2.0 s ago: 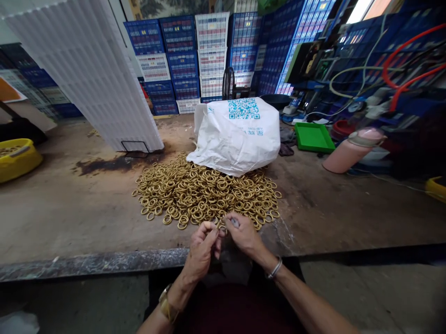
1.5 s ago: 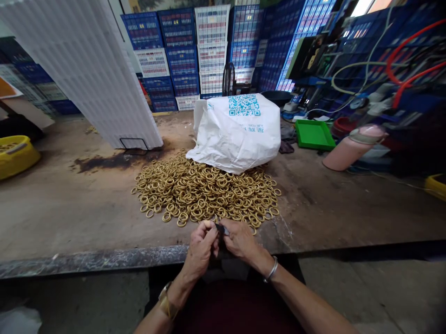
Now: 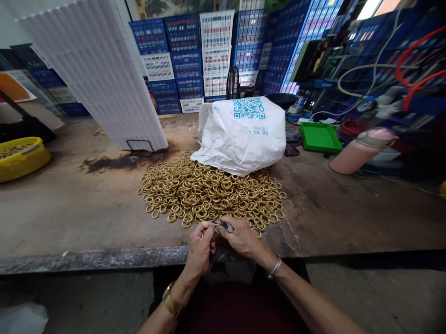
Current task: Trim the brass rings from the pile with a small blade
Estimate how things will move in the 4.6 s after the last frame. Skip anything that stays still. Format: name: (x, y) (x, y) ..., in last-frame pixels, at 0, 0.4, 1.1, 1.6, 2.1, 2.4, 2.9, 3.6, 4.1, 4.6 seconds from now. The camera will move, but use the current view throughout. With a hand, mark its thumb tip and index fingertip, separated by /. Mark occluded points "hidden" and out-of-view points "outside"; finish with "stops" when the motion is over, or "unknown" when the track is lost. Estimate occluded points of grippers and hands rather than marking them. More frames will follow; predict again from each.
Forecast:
small blade: (226, 225) (230, 220) (230, 222) (223, 231) (224, 229) (218, 227) (226, 224) (225, 227) (229, 227) (218, 239)
brass ring: hidden hidden hidden hidden (216, 228) (216, 229) (215, 229) (212, 233) (216, 234) (210, 241)
left hand: (214, 225)/(215, 229) (213, 226)/(214, 230) (215, 230)/(216, 236) (213, 233)/(214, 241) (199, 232)/(201, 231) (195, 231)/(197, 234) (200, 235)/(201, 233) (214, 235)/(215, 242) (213, 235)/(214, 240) (210, 236)/(211, 247)
right hand: (221, 228)/(220, 232) (219, 220)/(220, 228) (222, 224)/(221, 230) (228, 236)/(222, 235) (222, 232)/(221, 228) (219, 232)/(219, 227) (220, 229)/(218, 229) (214, 230)/(218, 235) (220, 229)/(219, 235) (225, 241)/(221, 241)

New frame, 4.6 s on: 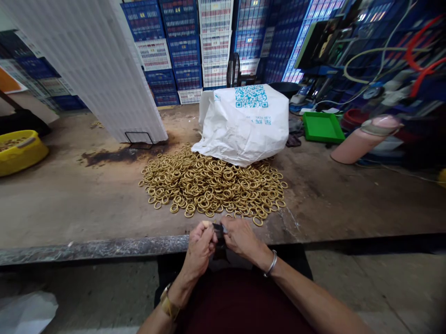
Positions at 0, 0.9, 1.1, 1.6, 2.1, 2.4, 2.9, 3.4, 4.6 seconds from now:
small blade: (220, 228) (229, 219) (228, 220) (233, 216) (228, 222) (230, 221) (231, 218) (224, 228) (219, 212)
bunch of brass rings: hidden (206, 241) (208, 237) hidden hidden hidden hidden hidden (195, 234)
left hand: (214, 224)/(214, 235) (208, 224)/(210, 226) (212, 221)/(215, 223) (214, 221)/(215, 215) (213, 224)/(213, 221) (218, 223)/(219, 229) (219, 224)/(220, 233) (216, 223)/(218, 232) (197, 219)/(198, 223)
right hand: (227, 229)/(224, 230) (232, 224)/(229, 217) (234, 225)/(228, 218) (228, 220)/(226, 220) (225, 226)/(224, 224) (223, 223)/(225, 225) (222, 222)/(224, 225) (228, 232)/(223, 233) (218, 216)/(216, 215)

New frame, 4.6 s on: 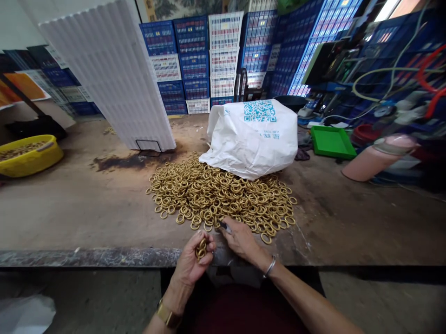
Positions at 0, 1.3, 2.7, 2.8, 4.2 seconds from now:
small blade: (226, 226) (240, 214) (228, 222) (231, 218) (229, 222)
bunch of brass rings: (201, 249) (211, 229) hidden hidden (204, 239)
left hand: (204, 233)/(204, 237) (223, 220)/(224, 224) (218, 226)/(217, 235) (217, 227)/(216, 235) (217, 231)/(217, 233)
right hand: (224, 230)/(222, 229) (228, 216)/(230, 220) (232, 225)/(228, 226) (232, 222)/(229, 224) (219, 224)/(221, 232)

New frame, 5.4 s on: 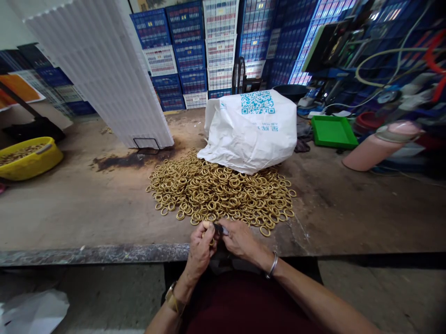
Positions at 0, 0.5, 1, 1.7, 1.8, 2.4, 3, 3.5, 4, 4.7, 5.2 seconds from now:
small blade: (222, 229) (222, 231) (211, 224) (229, 215) (231, 214) (229, 221) (230, 220) (225, 230) (229, 220) (221, 224) (224, 225)
bunch of brass rings: (211, 244) (201, 243) (191, 243) (195, 238) (198, 236) (213, 239) (214, 243) (213, 244) (212, 251) hidden hidden
left hand: (212, 226)/(213, 234) (213, 231)/(213, 238) (191, 228)/(194, 236) (198, 224)/(197, 227) (200, 224)/(199, 224) (216, 221)/(218, 226) (218, 226)/(219, 232) (216, 225)/(216, 231) (215, 231)/(216, 237) (224, 271)/(223, 279) (231, 263)/(231, 258)
right hand: (224, 233)/(221, 235) (223, 235)/(221, 240) (219, 227)/(214, 222) (221, 217)/(220, 221) (222, 216)/(222, 220) (224, 222)/(225, 227) (221, 221)/(222, 227) (226, 232)/(224, 237) (235, 225)/(231, 224) (223, 229)/(222, 223) (225, 229)/(223, 224)

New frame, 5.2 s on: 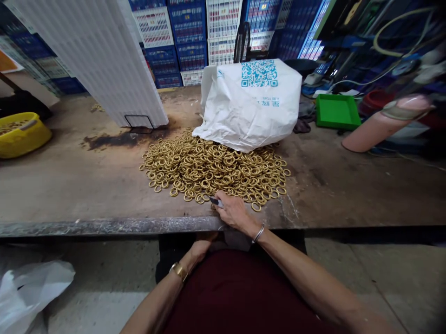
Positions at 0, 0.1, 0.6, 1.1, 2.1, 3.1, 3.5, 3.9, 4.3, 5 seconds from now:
small blade: (216, 201) (222, 201) (233, 207) (233, 203) (225, 205) (226, 203) (233, 203) (232, 202) (232, 197) (229, 199)
brass ring: (215, 208) (216, 207) (222, 209) (223, 212) (218, 214) (208, 223) hidden hidden hidden hidden
left hand: (222, 235)/(222, 230) (226, 245)/(228, 245) (218, 208)/(220, 214) (223, 210)/(224, 217) (218, 216)/(220, 223) (214, 208)/(214, 210) (219, 206)/(218, 212) (215, 204)/(213, 209) (219, 208)/(219, 203) (219, 208)/(219, 214)
right hand: (218, 205)/(216, 201) (219, 205)/(218, 202) (225, 208)/(225, 209) (224, 205)/(225, 208) (228, 209)/(224, 206) (225, 206)/(228, 201) (224, 206)/(227, 209) (223, 206)/(222, 206) (221, 202)/(223, 200) (219, 205)/(222, 208)

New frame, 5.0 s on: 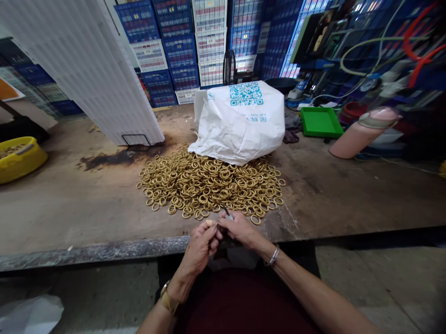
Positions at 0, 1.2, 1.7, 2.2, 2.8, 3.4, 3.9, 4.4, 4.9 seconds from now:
small blade: (227, 214) (228, 197) (230, 195) (230, 213) (230, 209) (223, 221) (224, 210) (221, 199) (236, 194)
small bunch of brass rings: hidden (207, 245) (207, 239) hidden hidden hidden (209, 244) (203, 232) hidden
left hand: (217, 225)/(218, 230) (213, 228)/(213, 235) (207, 221)/(209, 228) (214, 213)/(215, 221) (217, 218)/(217, 225) (214, 217)/(216, 226) (212, 223)/(212, 231) (202, 215)/(206, 222) (214, 201)/(214, 202)
right hand: (218, 220)/(221, 224) (231, 201)/(229, 199) (229, 196)/(226, 195) (221, 214)/(220, 215) (220, 210)/(222, 216) (225, 224)/(221, 227) (227, 213)/(223, 212) (220, 199)/(219, 202) (225, 195)/(226, 199)

